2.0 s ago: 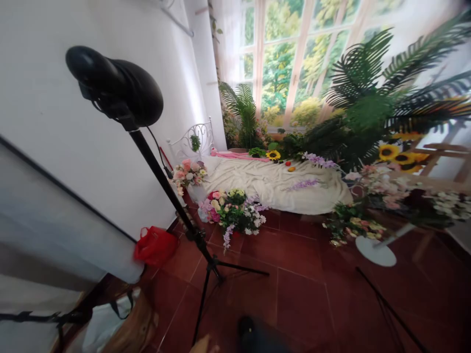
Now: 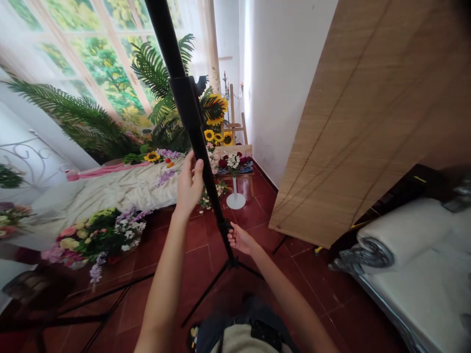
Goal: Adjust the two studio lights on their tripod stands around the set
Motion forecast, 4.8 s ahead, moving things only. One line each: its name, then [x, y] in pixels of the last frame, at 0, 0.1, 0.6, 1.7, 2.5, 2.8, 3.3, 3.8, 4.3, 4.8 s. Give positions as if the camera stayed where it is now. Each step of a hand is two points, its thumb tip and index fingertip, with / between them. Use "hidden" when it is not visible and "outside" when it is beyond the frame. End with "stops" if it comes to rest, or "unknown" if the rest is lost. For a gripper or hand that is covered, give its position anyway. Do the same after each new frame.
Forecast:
black ZHEYU studio light on tripod stand: [197, 137] [196, 136] [193, 121] [205, 182] [211, 199] [212, 200] [211, 197] [204, 189] [192, 158] [183, 132]
left hand: [202, 162]/[201, 149] [197, 146]/[196, 133] [198, 127]/[196, 121] [220, 207]/[215, 202] [223, 215]/[217, 210] [222, 216]/[217, 210] [222, 218]/[221, 215] [221, 215]/[220, 211] [212, 187]/[212, 186] [200, 139]/[201, 141]

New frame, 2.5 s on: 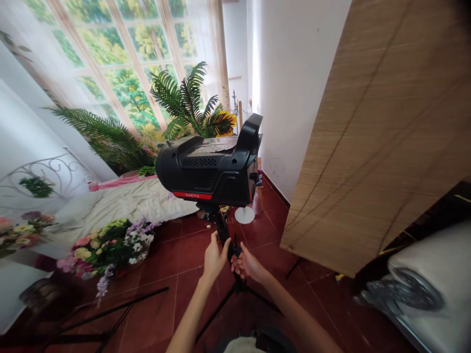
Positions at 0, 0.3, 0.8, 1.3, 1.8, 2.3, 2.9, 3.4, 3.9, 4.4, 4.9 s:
black ZHEYU studio light on tripod stand: [218, 216] [219, 217] [218, 214] [212, 205] [201, 173] [192, 149] [189, 131] stops
left hand: [229, 240]/[223, 233] [228, 242]/[223, 233] [228, 243]/[227, 239] [227, 240]/[226, 235] [217, 212]/[217, 209] [203, 167]/[205, 168] [197, 152]/[203, 147] [199, 155]/[204, 150] [200, 157]/[203, 153] stops
right hand: [242, 242]/[234, 261] [241, 254]/[241, 254] [237, 249]/[240, 257] [237, 247]/[236, 258] [237, 246]/[237, 258] [237, 247]/[237, 258] [237, 249]/[237, 259] [241, 248]/[241, 260] [235, 254]/[239, 258] [241, 259]/[235, 256] unknown

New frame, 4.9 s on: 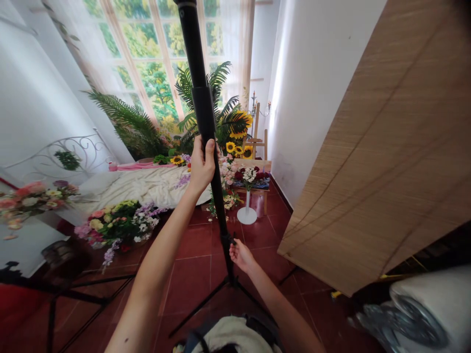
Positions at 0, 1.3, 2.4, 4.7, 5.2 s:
black ZHEYU studio light on tripod stand: [205, 123] [208, 127] [212, 128] [131, 330] hidden
left hand: [212, 144]/[214, 144] [211, 146]/[215, 143] [210, 144]/[215, 142] outside outside

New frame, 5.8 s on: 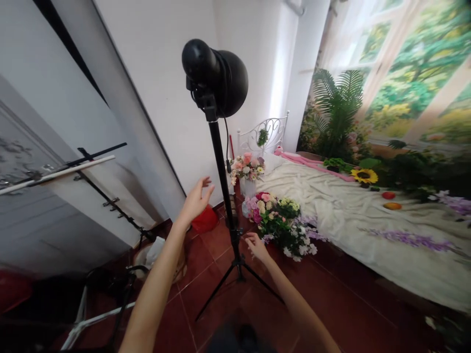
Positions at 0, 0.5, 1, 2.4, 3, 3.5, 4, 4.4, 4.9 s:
round black lamp on tripod stand: [219, 157] [221, 151] [224, 149] [228, 150] [228, 149] [227, 156] [227, 183] [228, 197] [229, 205]
left hand: [214, 189]/[213, 181] [224, 166]/[225, 165] [221, 166]/[223, 165] [220, 166]/[222, 165] [220, 166]/[222, 165] [221, 172]/[224, 169] [227, 202]/[229, 199] [230, 217]/[232, 213] [230, 221]/[232, 218]
right hand: [247, 240]/[247, 237] [239, 232]/[240, 229] [238, 229]/[239, 229] [241, 225]/[241, 228] [237, 229]/[238, 225] [237, 226]/[239, 226] stops

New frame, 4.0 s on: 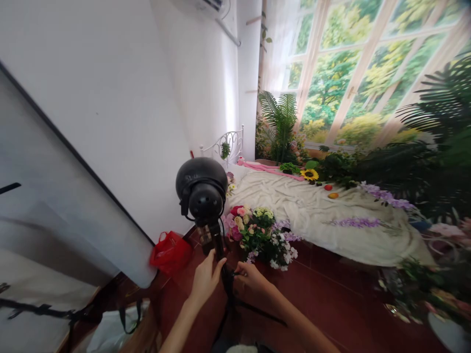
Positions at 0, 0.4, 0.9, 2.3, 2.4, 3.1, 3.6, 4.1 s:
round black lamp on tripod stand: [212, 224] [215, 241] [219, 252] [220, 253] [219, 254] [216, 246] [211, 213] [197, 161]
left hand: [223, 259]/[222, 250] [226, 272]/[226, 263] [226, 276]/[225, 267] [227, 275]/[225, 269] [227, 276]/[225, 270] [225, 270]/[224, 266] [218, 239]/[218, 234] [204, 184]/[206, 180]
right hand: [235, 278]/[237, 277] [236, 276]/[238, 276] [236, 276]/[238, 276] [240, 273]/[238, 269] [238, 276]/[235, 271] [234, 265]/[238, 279] [238, 270]/[237, 272] [238, 273]/[236, 276]

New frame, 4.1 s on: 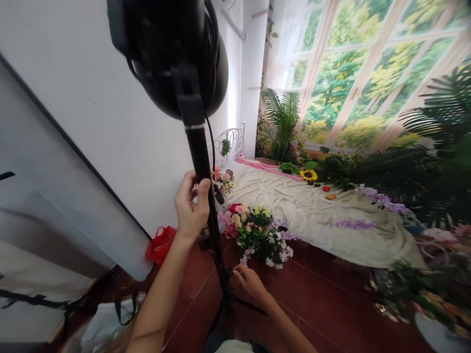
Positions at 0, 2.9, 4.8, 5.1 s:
round black lamp on tripod stand: [199, 157] [204, 132] [192, 166] [192, 166]
left hand: [207, 182]/[209, 178] [207, 163]/[211, 161] outside unknown

